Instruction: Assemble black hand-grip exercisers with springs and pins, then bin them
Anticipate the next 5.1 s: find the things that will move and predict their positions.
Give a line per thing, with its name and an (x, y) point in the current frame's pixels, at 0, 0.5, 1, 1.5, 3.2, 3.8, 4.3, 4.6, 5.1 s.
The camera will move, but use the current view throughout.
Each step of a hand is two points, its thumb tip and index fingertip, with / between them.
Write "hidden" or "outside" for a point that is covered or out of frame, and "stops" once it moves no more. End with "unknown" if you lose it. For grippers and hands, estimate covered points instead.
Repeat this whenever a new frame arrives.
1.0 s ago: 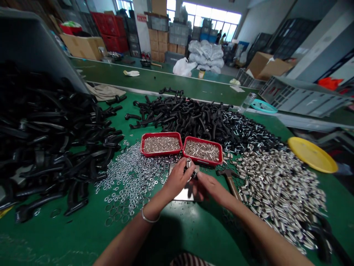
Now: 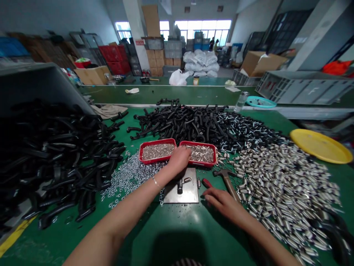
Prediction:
wooden-handled claw hammer: (233, 194) (229, 186) (243, 188) (212, 190) (213, 192) stops
black T-shaped grip handle: (180, 185) (180, 185) (180, 185) (179, 185) hidden (178, 195) (180, 202) (186, 208) (191, 210)
black hooked grip handle: hidden hidden hidden hidden hidden (143, 134) (117, 139) (159, 198) (176, 207)
left hand: (189, 158)/(189, 159) (190, 151)/(191, 152) (183, 166)/(184, 165) (182, 176)/(178, 178) (169, 179)/(167, 164) (138, 139)/(140, 135) (117, 143)/(113, 140) (160, 175)/(165, 175) (185, 183)/(186, 190)
right hand: (205, 196)/(203, 199) (229, 190)/(228, 183) (231, 178)/(233, 177) (207, 186)/(204, 181) unknown

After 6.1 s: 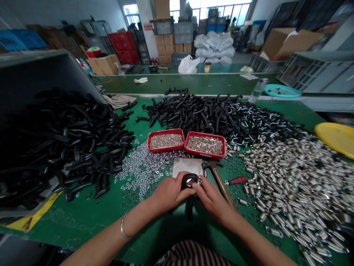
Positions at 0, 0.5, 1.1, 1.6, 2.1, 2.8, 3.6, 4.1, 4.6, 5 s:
wooden-handled claw hammer: (223, 188) (223, 188) (223, 188) (223, 188) (223, 188) (223, 188) (221, 179) (227, 183) (266, 180) (266, 180)
red-handled screwdriver: (236, 181) (236, 181) (236, 181) (236, 181) (236, 181) (236, 181) (236, 181) (235, 182) (234, 184) (237, 161)
black T-shaped grip handle: (190, 205) (184, 187) (184, 186) (184, 186) (184, 186) (187, 184) (187, 185) (191, 183) (185, 182) (184, 182)
black hooked grip handle: (184, 181) (185, 174) (182, 175) (182, 175) (182, 175) (188, 172) (193, 170) (189, 171) (194, 176) (194, 176)
silver coil spring: (193, 181) (194, 173) (195, 174) (195, 174) (195, 174) (195, 177) (195, 173) (195, 174) (184, 166) (186, 166)
left hand: (194, 189)/(188, 178) (192, 174)/(185, 169) (194, 142)/(194, 142) (194, 142)/(195, 143) (172, 165)/(173, 163) (188, 173)/(185, 176) (193, 177)/(191, 176) (190, 186)/(192, 174) (182, 177)/(182, 169) (187, 178)/(186, 167)
right hand: (193, 185)/(191, 187) (197, 161)/(197, 161) (204, 143)/(203, 144) (202, 167)/(202, 169) (201, 168)/(201, 171) (201, 171)/(201, 173) (219, 179)/(224, 180) (221, 181)/(223, 183) (236, 176)/(244, 185) (230, 165)/(236, 165)

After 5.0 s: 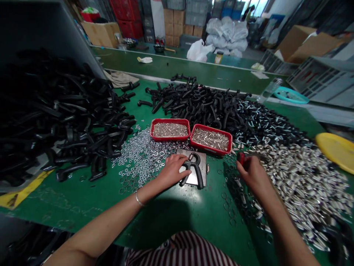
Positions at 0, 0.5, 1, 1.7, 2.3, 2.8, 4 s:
red-handled screwdriver: (242, 160) hidden hidden hidden (230, 170) stops
left hand: (190, 171)/(189, 159) (159, 128)/(159, 129) (178, 143)/(177, 143) (191, 165)/(190, 166) (162, 128)/(162, 129) (160, 127)/(161, 128) (163, 126)/(164, 126)
right hand: (235, 163)/(240, 163) (186, 132)/(187, 134) (177, 130)/(178, 130) (194, 138)/(195, 140) (193, 163)/(193, 164) (192, 164)/(191, 164) (267, 172)/(270, 171)

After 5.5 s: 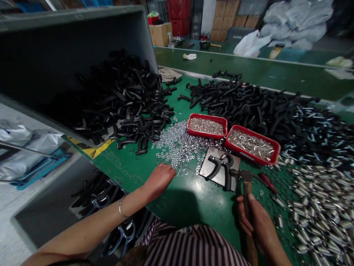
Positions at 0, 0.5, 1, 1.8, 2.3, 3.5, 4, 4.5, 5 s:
wooden-handled claw hammer: (248, 211) (247, 210) (247, 209) (247, 210) (248, 209) (252, 201) (253, 201) (253, 200) (265, 192)
left hand: (174, 175)/(172, 177) (178, 177)/(174, 178) (176, 174)/(176, 174) (179, 169)/(178, 170) (180, 175)/(178, 176) (230, 152)/(228, 153) (228, 151)/(228, 153) (229, 154)/(227, 158) (230, 154)/(229, 155)
right hand: (250, 195)/(238, 199) (248, 195)/(237, 198) (246, 194)/(236, 197) (244, 196)/(237, 198) (244, 195)/(237, 198) (247, 191)/(239, 194) (248, 191)/(239, 194) (247, 191)/(238, 194) (260, 183)/(250, 186)

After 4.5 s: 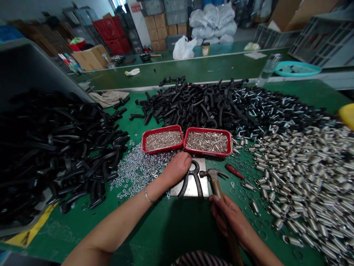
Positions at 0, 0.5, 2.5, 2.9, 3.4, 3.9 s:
wooden-handled claw hammer: (222, 204) (228, 191) hidden (264, 192) stops
black T-shaped grip handle: (185, 183) (185, 184) (118, 212) (114, 217) stops
black hooked grip handle: (197, 180) (197, 182) (115, 223) (106, 216) stops
silver coil spring: hidden hidden (208, 176) (208, 176) (212, 179) (203, 182)
left hand: (190, 162)/(191, 165) (191, 161)/(192, 162) (119, 218)/(117, 218) (144, 208)/(147, 203) (156, 185)/(159, 182) (163, 184)/(164, 184)
right hand: (214, 196)/(211, 200) (219, 184)/(216, 188) unknown

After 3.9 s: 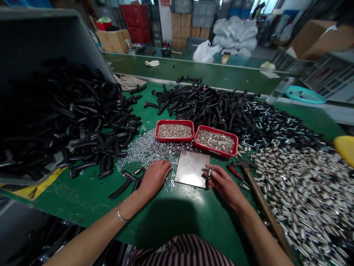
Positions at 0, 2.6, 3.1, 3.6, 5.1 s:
black T-shaped grip handle: hidden hidden hidden (205, 190) (199, 158)
silver coil spring: (210, 172) hidden hidden (212, 181) (194, 150)

